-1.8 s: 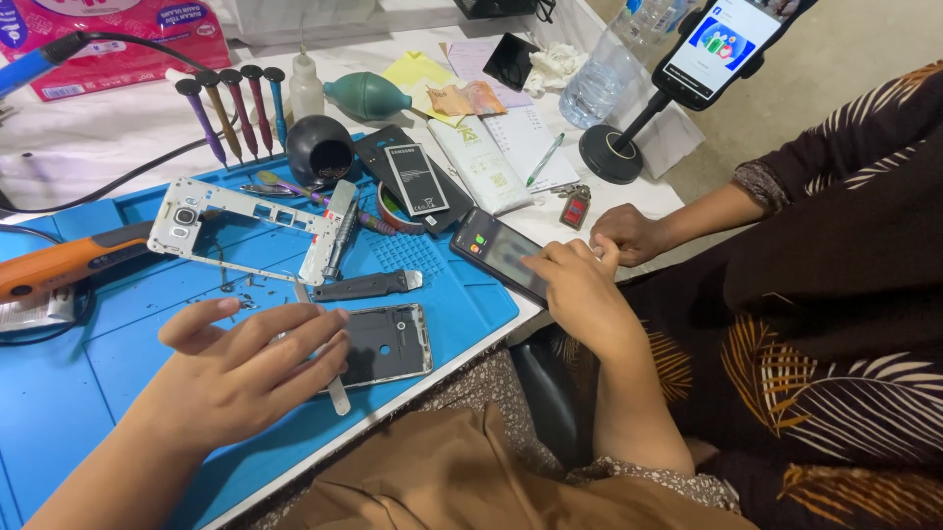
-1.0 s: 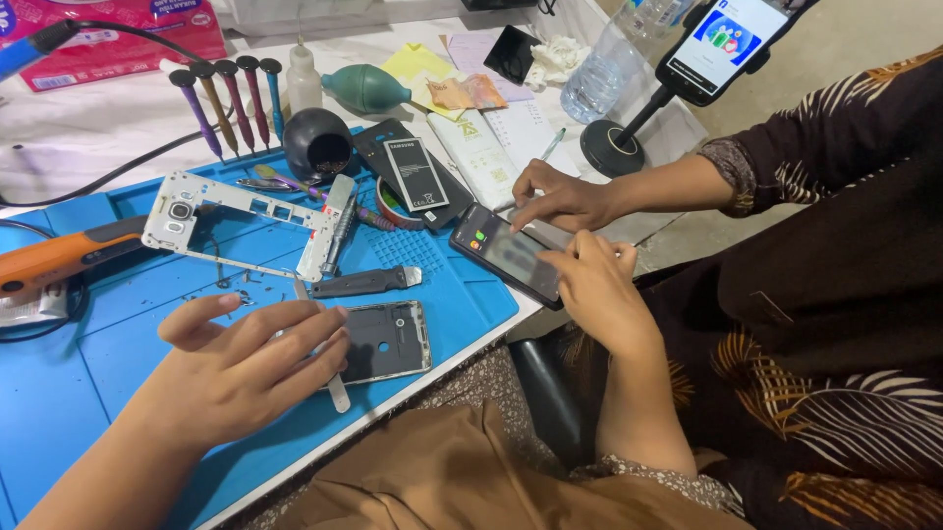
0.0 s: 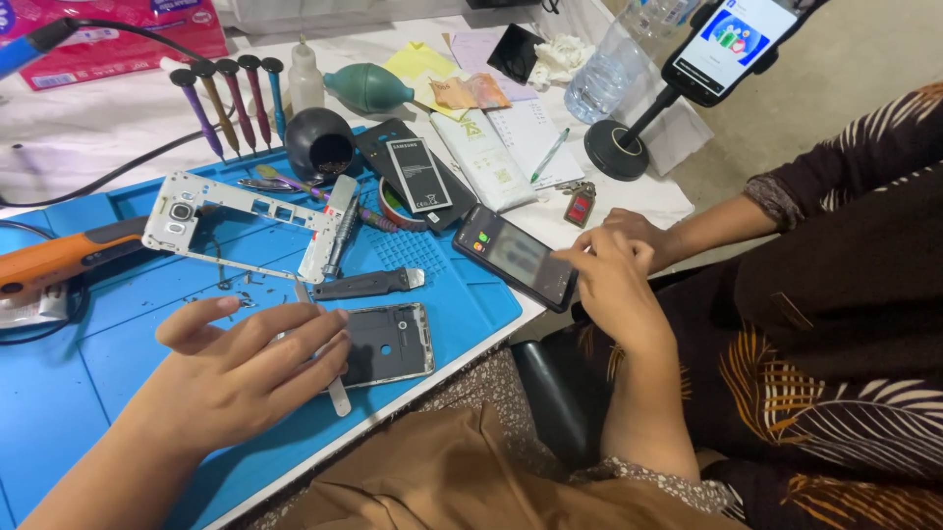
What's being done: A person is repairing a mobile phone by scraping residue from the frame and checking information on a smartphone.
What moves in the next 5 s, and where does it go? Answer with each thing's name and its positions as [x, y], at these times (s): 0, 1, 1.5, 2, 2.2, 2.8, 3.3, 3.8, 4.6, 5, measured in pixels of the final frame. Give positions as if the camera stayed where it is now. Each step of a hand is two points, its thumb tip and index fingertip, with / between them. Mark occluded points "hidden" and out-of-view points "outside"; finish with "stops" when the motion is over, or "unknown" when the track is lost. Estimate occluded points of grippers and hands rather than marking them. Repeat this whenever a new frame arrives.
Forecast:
left hand: [320, 334]/[337, 349] [314, 334]/[333, 349] [313, 333]/[335, 346] [316, 331]/[334, 346] [315, 331]/[334, 347] [314, 332]/[332, 347] [316, 327]/[332, 343] [311, 331]/[331, 341] [311, 320]/[330, 336] [313, 321]/[325, 334]
right hand: [593, 276]/[549, 263] [596, 294]/[542, 298] [593, 294]/[542, 296] [593, 297]/[541, 294] [584, 294]/[541, 291] [578, 286]/[538, 285] [565, 272]/[526, 259] [568, 252]/[534, 228] [583, 283]/[543, 278] [585, 285]/[540, 285]

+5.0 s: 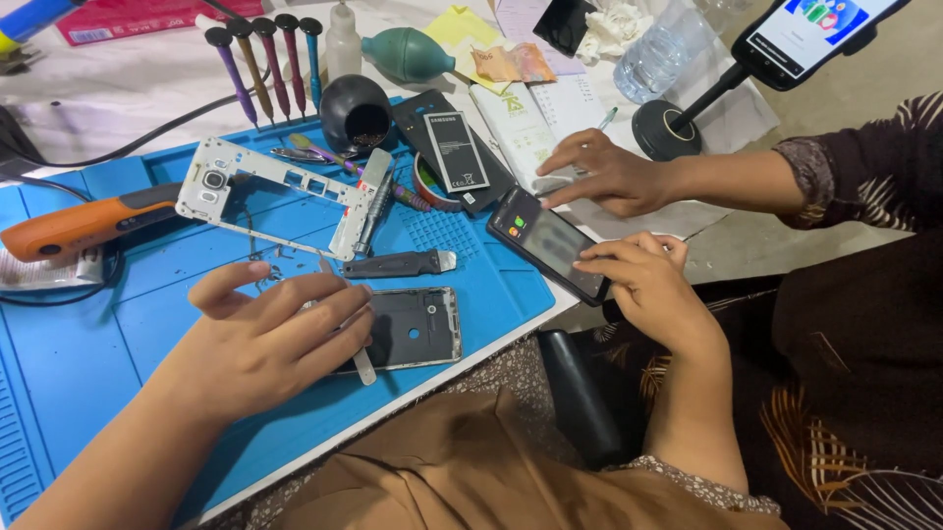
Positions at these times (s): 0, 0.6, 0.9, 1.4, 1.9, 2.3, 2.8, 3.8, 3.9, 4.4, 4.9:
right hand: [625, 279]/[576, 276] [624, 280]/[576, 276] [624, 280]/[576, 274] [621, 279]/[576, 272] [577, 282]/[578, 273] [573, 284]/[577, 277] [575, 284]/[576, 280] [577, 283]/[578, 275] [577, 282]/[578, 276] [578, 282]/[577, 273] [617, 282]/[577, 274]

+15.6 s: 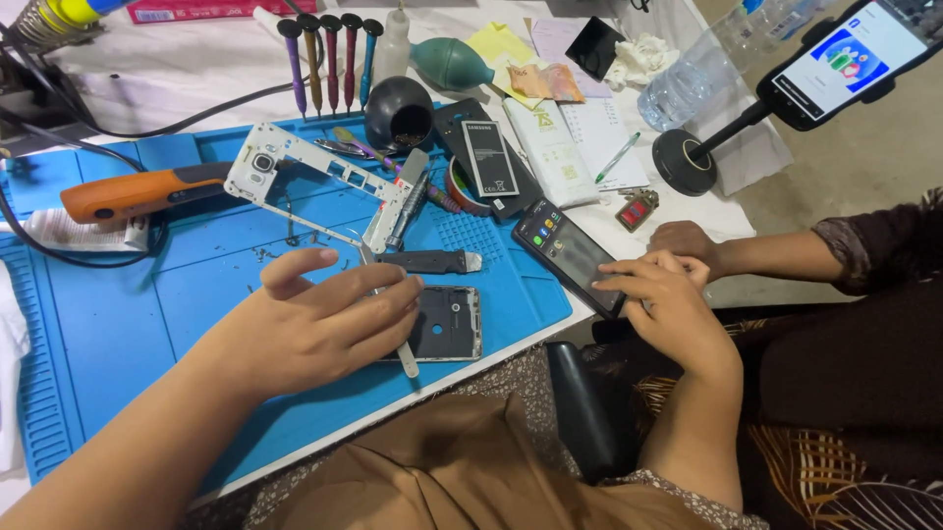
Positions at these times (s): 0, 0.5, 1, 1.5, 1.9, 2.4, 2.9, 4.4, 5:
black smartphone with punch-hole screen: hidden [85, 71] [85, 71] [85, 71] [154, 235] [144, 169] [270, 92] [247, 140] [239, 142]
metal tweezers: [389, 312] [393, 317] [379, 302] [388, 321] [385, 322] [379, 324] [363, 331] stops
left hand: [395, 301]/[400, 317] [407, 319]/[401, 324] [389, 293]/[394, 309] [397, 329]/[384, 315] [386, 320]/[375, 309] [394, 319]/[378, 312] [272, 230]/[235, 180] [242, 229]/[208, 119] [244, 224]/[210, 118]
right hand: [638, 298]/[594, 293] [633, 270]/[599, 271] [624, 291]/[593, 282] [418, 259]/[384, 219] [278, 229]/[254, 165] [260, 166]/[255, 136] [363, 153]/[354, 125] [348, 262]/[337, 157] [338, 258]/[327, 152]

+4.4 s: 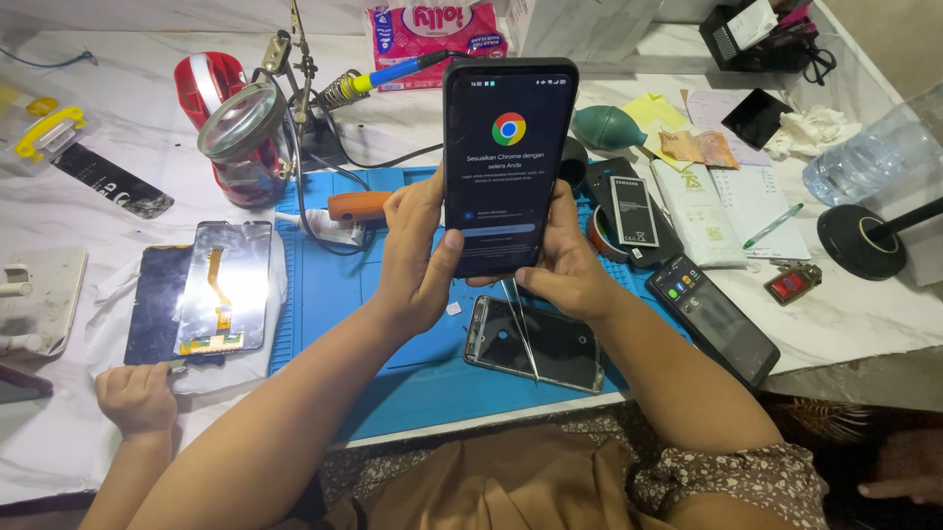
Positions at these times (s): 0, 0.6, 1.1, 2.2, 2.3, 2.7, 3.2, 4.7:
black smartphone with punch-hole screen: [507, 168] [502, 169] [502, 169] [448, 204] [449, 201] [458, 169] [453, 195] [530, 157]
left hand: [452, 234]/[449, 157] [453, 231]/[448, 156] [452, 231]/[448, 159] [484, 237]/[477, 151] [483, 245]/[478, 156] [481, 239]/[457, 154] [477, 238]/[472, 165] [471, 241]/[478, 195]
right hand: [512, 274]/[524, 191] [506, 268]/[519, 186] [503, 270]/[519, 187] [484, 291]/[481, 218] [485, 290]/[482, 213] [476, 269]/[488, 181] [472, 280]/[488, 204] [502, 256]/[538, 165]

